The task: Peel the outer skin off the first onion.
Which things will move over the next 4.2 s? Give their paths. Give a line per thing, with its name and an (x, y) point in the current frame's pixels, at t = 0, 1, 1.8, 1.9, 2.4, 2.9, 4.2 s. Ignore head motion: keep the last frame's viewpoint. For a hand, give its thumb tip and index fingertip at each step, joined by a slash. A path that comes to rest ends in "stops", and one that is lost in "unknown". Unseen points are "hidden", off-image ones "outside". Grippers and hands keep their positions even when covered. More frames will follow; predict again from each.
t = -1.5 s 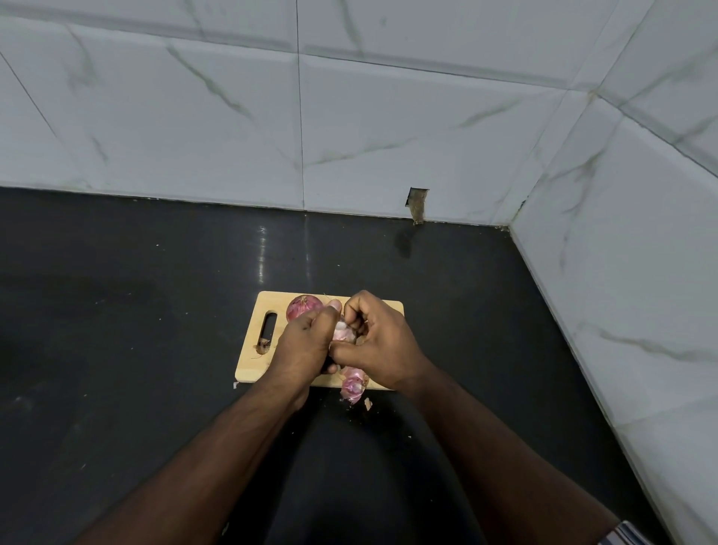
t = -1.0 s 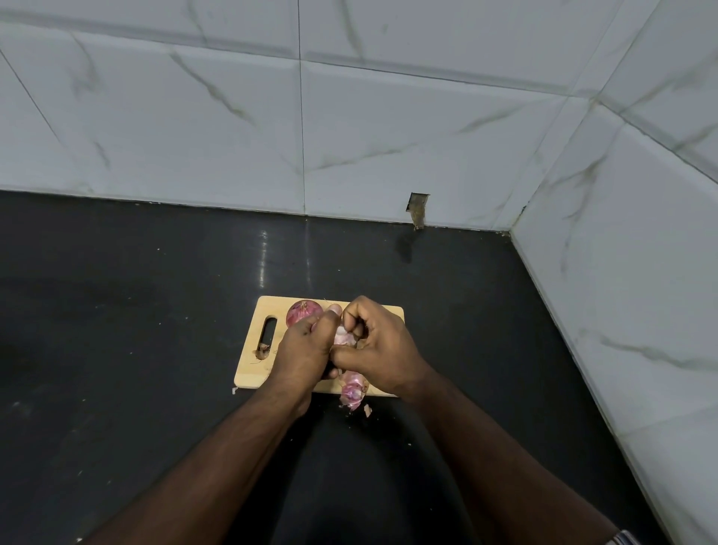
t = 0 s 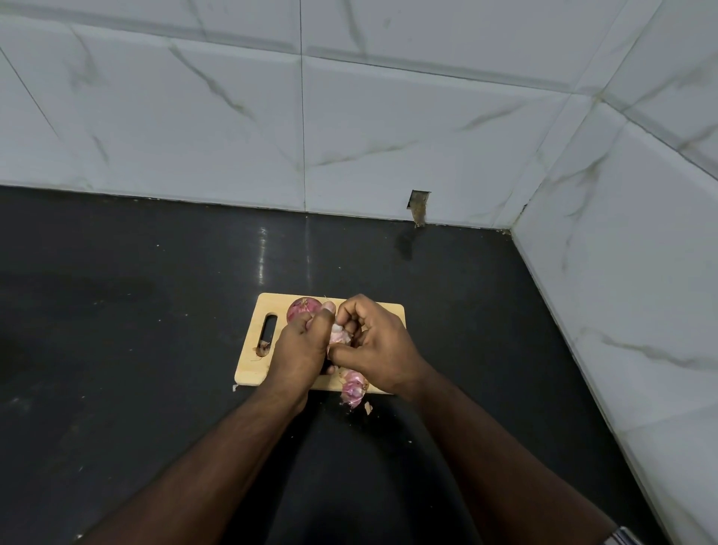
pale purple onion: (337, 336) (326, 339) (322, 332) (323, 337) (330, 347) (334, 341) (325, 349)
left hand: (327, 301)/(342, 325) (340, 335)/(339, 324) (323, 324)/(331, 324) (326, 331)/(330, 320) (336, 363)/(337, 322) (339, 362)/(340, 318) (317, 351)/(333, 323)
right hand: (333, 352)/(339, 328) (325, 362)/(346, 343) (372, 353)/(359, 333) (380, 349)/(359, 323) (349, 357)/(341, 330) (343, 351)/(339, 322) (363, 329)/(356, 309)

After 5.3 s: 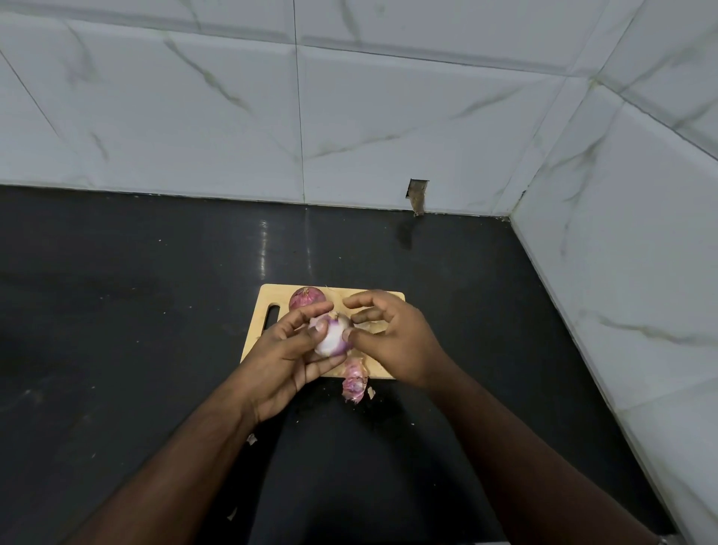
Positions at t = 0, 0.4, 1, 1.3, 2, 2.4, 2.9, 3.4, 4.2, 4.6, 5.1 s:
pale purple onion: (330, 335) (327, 334) (329, 331) (333, 331) (334, 329) (338, 330) (336, 329) (329, 325) (330, 314) (314, 328) (320, 332)
left hand: (327, 327)/(335, 307) (321, 295)/(346, 322) (325, 296)/(345, 322) (331, 300)/(343, 317) (332, 299)/(346, 315) (331, 303)/(344, 330) (324, 305)/(343, 329) (319, 301)/(342, 327) (318, 291)/(339, 304) (302, 309)/(327, 303) (317, 315)/(329, 299)
right hand: (350, 334)/(344, 308) (336, 361)/(337, 319) (339, 358)/(344, 322) (331, 357)/(341, 322) (331, 348)/(339, 314) (332, 349)/(351, 327) (328, 351)/(340, 322) (329, 342)/(352, 332) (345, 334)/(348, 331) (373, 326)/(366, 304) (326, 347)/(330, 302)

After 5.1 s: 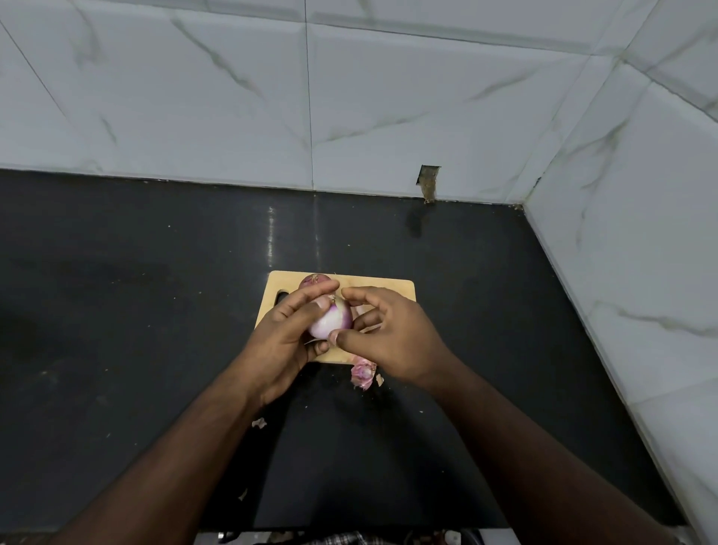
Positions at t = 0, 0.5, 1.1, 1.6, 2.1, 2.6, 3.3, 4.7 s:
left hand: (326, 302)/(339, 286) (335, 310)/(341, 288) (341, 316)/(343, 304) (351, 344)/(349, 301) (344, 340)/(342, 300) (352, 323)/(345, 294) (349, 320)/(348, 295) (350, 341)/(342, 295)
right hand: (336, 334)/(340, 288) (342, 325)/(340, 292) (368, 328)/(342, 303) (356, 325)/(354, 321) (385, 316)/(371, 295) (348, 330)/(342, 295) (348, 327)/(339, 292) (353, 320)/(349, 285)

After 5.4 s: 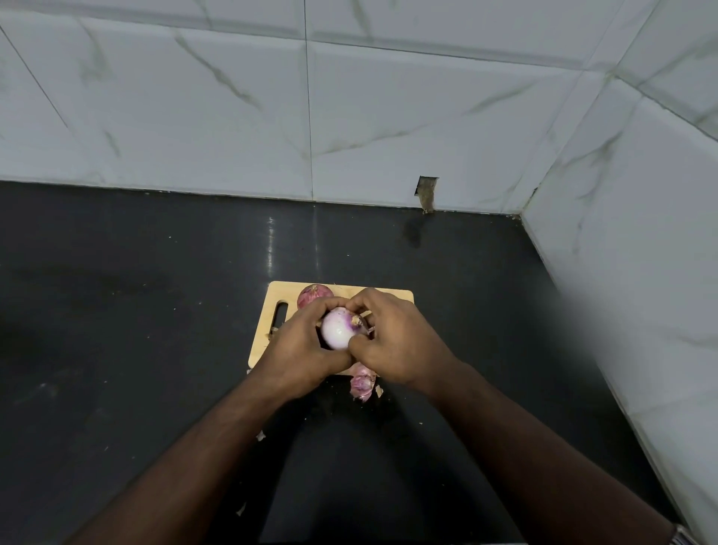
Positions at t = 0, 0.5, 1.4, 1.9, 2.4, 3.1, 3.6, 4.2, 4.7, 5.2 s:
pale purple onion: (342, 329) (341, 336) (343, 341) (339, 341) (343, 339) (345, 340) (346, 333) (326, 328) (337, 343) (325, 328)
left hand: (360, 355)/(356, 308) (351, 365)/(353, 311) (360, 360)/(354, 309) (352, 361)/(349, 321) (360, 362)/(358, 322) (361, 368)/(356, 325) (362, 346)/(351, 311) (323, 315)/(337, 315) (336, 317)/(351, 326) (316, 302)/(333, 328)
right hand: (358, 338)/(349, 312) (362, 333)/(349, 320) (379, 311)/(376, 314) (360, 317)/(361, 313) (358, 342)/(351, 321) (351, 325)/(356, 322) (377, 323)/(368, 315) (359, 321)/(352, 292) (334, 367)/(343, 329) (349, 339)/(356, 318)

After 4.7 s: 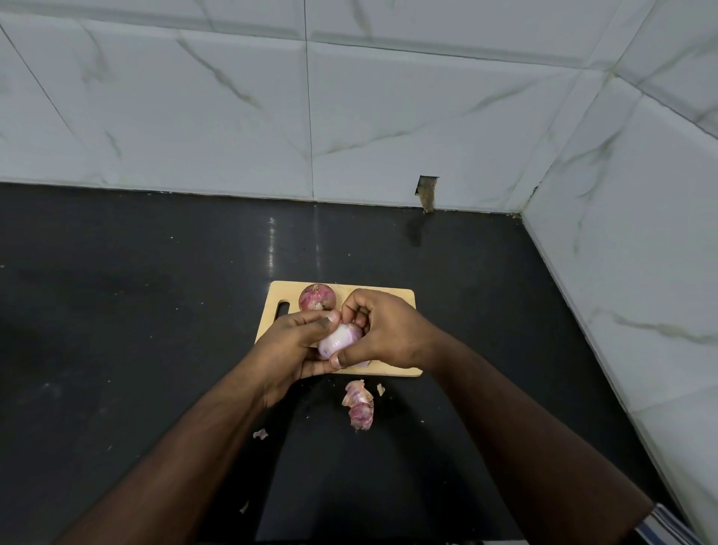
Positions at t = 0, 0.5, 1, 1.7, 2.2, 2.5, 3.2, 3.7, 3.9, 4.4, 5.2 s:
pale purple onion: (339, 342) (326, 327) (328, 335) (320, 322) (327, 322) (327, 326) (322, 319) (325, 316) (324, 314) (327, 311) (354, 310)
whitish onion peel piece: hidden (348, 340) (359, 326) (374, 316) (352, 305) (356, 315) (355, 323) (354, 329) stops
left hand: (337, 316)/(352, 325) (317, 301)/(334, 327) (339, 316)/(344, 312) (324, 293)/(332, 310) (332, 288)/(339, 303) (333, 289)/(338, 311) (318, 280)/(333, 315) (315, 280)/(334, 319) (315, 277)/(333, 318) (315, 273)/(338, 313) (327, 336)/(336, 326)
right hand: (336, 365)/(344, 328) (350, 338)/(357, 317) (349, 330)/(350, 314) (381, 317)/(362, 306) (356, 298)/(347, 288) (355, 307)/(348, 301) (319, 321)/(325, 289) (322, 340)/(322, 287) (324, 336)/(337, 269) (326, 339)/(331, 266) (354, 334)/(350, 290)

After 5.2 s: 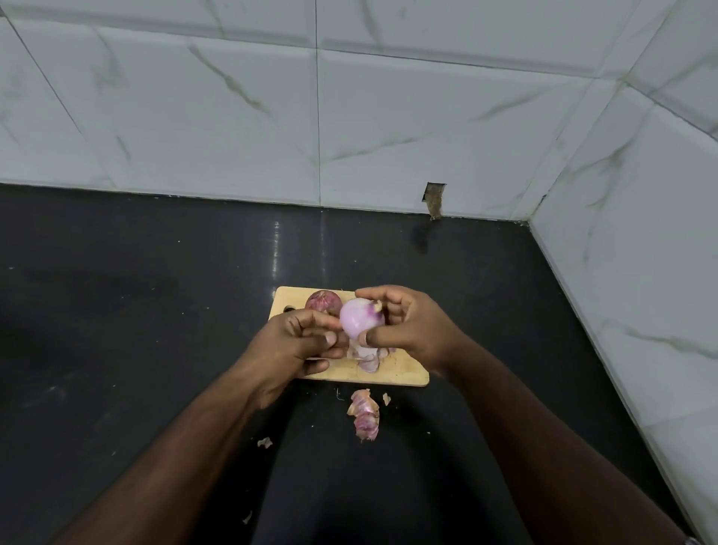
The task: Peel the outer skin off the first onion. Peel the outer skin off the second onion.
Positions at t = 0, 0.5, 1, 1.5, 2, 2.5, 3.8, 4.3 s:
pale purple onion: (361, 319) (308, 294) (285, 295) (289, 300) stops
pink onion skin clump: (363, 415) (363, 415) (363, 415) (362, 415) (368, 363) (370, 352) stops
whitish onion peel piece: (365, 349) (365, 349) (365, 349) (367, 375) (356, 397) (356, 397) (375, 359) (377, 366)
left hand: (334, 345)/(343, 334) (327, 320)/(309, 273) (301, 314)/(286, 282) (301, 319)/(282, 284) (290, 331)/(262, 293) (264, 442)/(274, 421) (354, 364)/(342, 326) (361, 368)/(348, 362)
right hand: (362, 343)/(358, 298) (308, 302)/(316, 271) (374, 319)/(371, 298) (361, 394)/(373, 382) (380, 348)/(386, 352) (375, 352)/(378, 350) (381, 340)/(379, 329) (379, 359)/(380, 339)

